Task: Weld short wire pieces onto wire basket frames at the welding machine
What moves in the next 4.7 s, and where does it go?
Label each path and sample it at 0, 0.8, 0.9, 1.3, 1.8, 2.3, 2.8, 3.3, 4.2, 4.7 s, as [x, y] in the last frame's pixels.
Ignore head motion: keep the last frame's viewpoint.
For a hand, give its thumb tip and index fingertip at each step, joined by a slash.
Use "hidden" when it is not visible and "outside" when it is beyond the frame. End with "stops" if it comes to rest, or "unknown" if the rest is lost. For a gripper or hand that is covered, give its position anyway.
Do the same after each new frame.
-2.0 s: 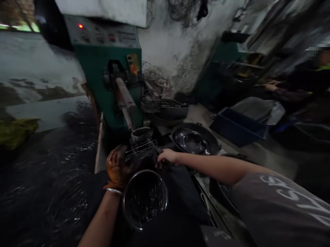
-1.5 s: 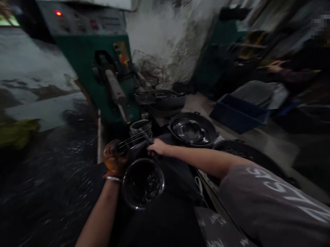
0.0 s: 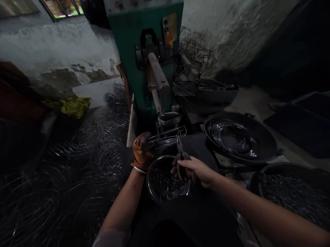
pliers: [181, 159] [182, 172] [181, 172] [189, 162] [189, 153] [185, 158] [186, 146] [185, 142] [181, 153] [190, 149]
left hand: [158, 145]/[151, 135] [159, 147]/[152, 137] [159, 147]/[152, 137] [158, 147]/[151, 136] [158, 147]/[150, 136] [159, 146]/[150, 136] [158, 147]/[148, 136] [155, 145]/[147, 135] [160, 145]/[157, 142] [152, 144]/[156, 135]
right hand: [176, 162]/[175, 163] [177, 168]/[171, 172] [179, 168]/[172, 172] [182, 165]/[184, 168] [185, 159]/[188, 162] [179, 162]/[180, 165] [184, 153]/[187, 155] [185, 150]/[185, 147] [185, 161]/[184, 160] [188, 157]/[191, 159]

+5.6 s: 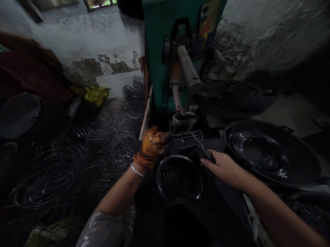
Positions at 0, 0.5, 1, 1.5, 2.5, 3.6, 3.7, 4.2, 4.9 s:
round wire basket frame: [184, 139] [184, 139] [182, 134] [183, 132] [184, 123] [183, 118] [183, 119] [182, 119] [180, 120]
pliers: [205, 151] [204, 150] [201, 143] [201, 141] [200, 129] [199, 125] stops
left hand: [169, 143]/[173, 134] [169, 143]/[172, 136] [170, 135]/[171, 131] [170, 133]/[170, 129] [176, 123]/[172, 122] [177, 119]/[174, 118] [177, 119]/[174, 118] [175, 118]/[173, 116] [172, 127]/[164, 111]
right hand: [202, 158]/[202, 160] [202, 158]/[203, 161] [200, 150]/[200, 153] [199, 148]/[199, 149] [199, 134]/[199, 136] [196, 129]/[197, 131] [197, 129]/[197, 131] [195, 129]/[195, 133] [194, 130]/[195, 132]

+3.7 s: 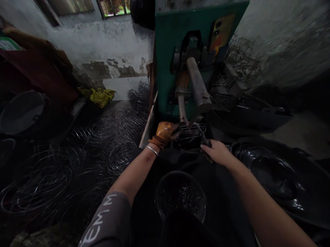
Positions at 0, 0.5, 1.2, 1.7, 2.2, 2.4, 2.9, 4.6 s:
round wire basket frame: [188, 132] [186, 133] [184, 134] [186, 136] [188, 137] [190, 138] [191, 141] [182, 140]
pliers: [204, 141] [203, 142] [203, 143] [205, 149] [209, 161] [200, 162] [199, 161] hidden
left hand: [181, 132]/[178, 130] [179, 131]/[177, 129] [175, 140]/[168, 122] [167, 139]/[168, 126] [174, 144]/[171, 132] [176, 146]/[174, 134] [177, 148]/[175, 134] [167, 145]/[162, 129]
right hand: [202, 145]/[202, 146] [200, 145]/[200, 149] [199, 146]/[200, 148] [203, 153]/[203, 156] [205, 168]/[206, 170] [199, 169]/[198, 170] [195, 167]/[195, 171] unknown

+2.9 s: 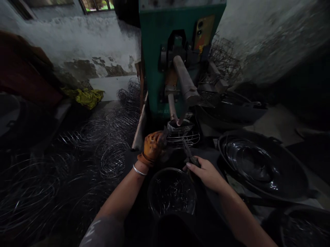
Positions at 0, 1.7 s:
round wire basket frame: [181, 138] [173, 138]
left hand: [169, 146]/[167, 132] [159, 144]/[154, 128]

